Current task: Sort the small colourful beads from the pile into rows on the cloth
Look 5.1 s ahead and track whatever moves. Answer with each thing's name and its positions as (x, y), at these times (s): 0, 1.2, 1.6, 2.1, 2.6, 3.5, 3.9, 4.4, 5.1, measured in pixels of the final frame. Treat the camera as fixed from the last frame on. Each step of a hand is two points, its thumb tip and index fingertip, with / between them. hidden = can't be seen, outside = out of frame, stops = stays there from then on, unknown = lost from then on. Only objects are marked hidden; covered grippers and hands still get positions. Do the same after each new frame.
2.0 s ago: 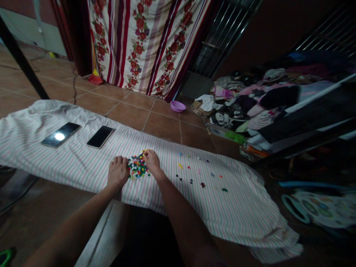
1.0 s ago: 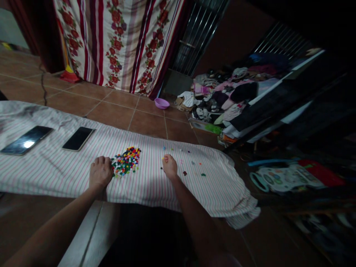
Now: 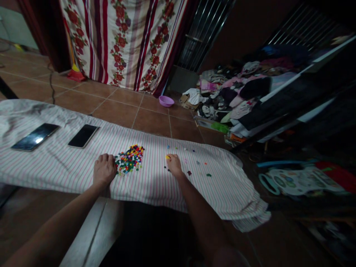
orange bead: hidden hidden hidden hidden (134, 149) (199, 160) (208, 163) stops
right hand: (170, 160)/(166, 156) (154, 155)/(150, 154) (139, 152)/(136, 152) (136, 151)/(133, 152) (135, 151)/(133, 152) (199, 161)/(197, 158) (209, 165)/(207, 163) stops

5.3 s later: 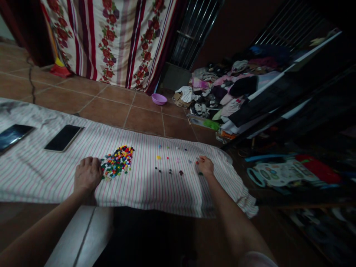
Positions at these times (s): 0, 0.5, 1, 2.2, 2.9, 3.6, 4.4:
white bead: hidden hidden hidden hidden (129, 170) (133, 167) (171, 152)
right hand: (201, 161)/(198, 158) (160, 159)/(155, 157) (132, 170)/(128, 166) (130, 170)/(128, 166) (128, 170)/(130, 170) (134, 169)/(132, 167) (171, 154)/(169, 152)

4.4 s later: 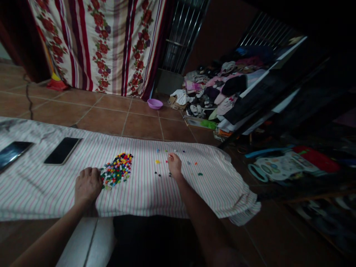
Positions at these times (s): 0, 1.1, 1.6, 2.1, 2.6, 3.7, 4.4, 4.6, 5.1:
white bead: (169, 156) (174, 150) stops
dark purple bead: hidden hidden hidden hidden (130, 172) (167, 158) (184, 151) stops
right hand: (170, 157)/(167, 155) (176, 151)/(175, 150) (151, 158)/(147, 158) (131, 173)/(127, 172) (132, 174)/(130, 172) (168, 160)/(166, 157) (185, 154)/(185, 149) (184, 153)/(183, 150) (185, 154)/(183, 152)

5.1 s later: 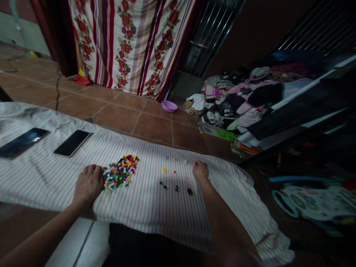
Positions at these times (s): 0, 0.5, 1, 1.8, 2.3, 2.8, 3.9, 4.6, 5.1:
purple bead: hidden hidden hidden hidden (129, 173) (132, 173) (140, 178) (175, 174) (196, 171)
right hand: (197, 167)/(195, 163) (192, 163)/(189, 162) (151, 170)/(147, 168) (130, 173)/(129, 170) (132, 174)/(131, 171) (135, 173)/(134, 170) (141, 178)/(140, 175) unknown

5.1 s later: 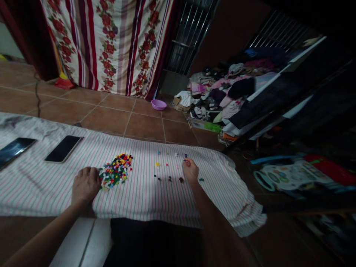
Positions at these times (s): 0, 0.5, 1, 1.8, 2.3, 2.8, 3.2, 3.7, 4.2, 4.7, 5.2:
white bead: hidden hidden hidden hidden hidden hidden (130, 169) (132, 171) (135, 172) (150, 166) (174, 160)
right hand: (185, 163)/(184, 160) (192, 159)/(189, 156) (191, 158)/(188, 156) (175, 158)/(172, 156) (130, 170)/(128, 167) (127, 172)/(125, 171) (130, 171)/(127, 168) (132, 171)/(130, 171) (137, 176)/(133, 173) (152, 170)/(148, 166) (174, 162)/(172, 159)

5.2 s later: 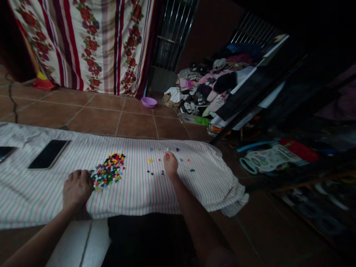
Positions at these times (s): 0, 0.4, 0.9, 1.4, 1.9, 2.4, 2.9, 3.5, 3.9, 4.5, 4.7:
pile of colourful beads: (108, 172) (108, 172) (108, 172) (108, 172) (110, 173) (108, 172) (106, 170) (108, 168) (111, 167) (119, 168) (120, 169)
white bead: (166, 154) (172, 150) (169, 149) stops
left hand: (89, 176)/(88, 176) (89, 177)/(89, 175) (89, 176)/(89, 176) (89, 176)/(90, 176) (109, 185)/(103, 166) (108, 182)/(103, 165) (103, 179)/(101, 164) (107, 185)/(102, 166) (111, 175)/(106, 160) (121, 166)/(125, 157) (119, 166)/(122, 156)
right hand: (166, 156)/(164, 154) (174, 152)/(172, 151) (172, 150)/(170, 150) (150, 149)/(147, 147) (111, 160)/(112, 153) (107, 170)/(107, 162) (104, 180)/(108, 165) (108, 174)/(112, 161) (115, 167)/(118, 158) (120, 164)/(121, 156) (123, 164)/(123, 156)

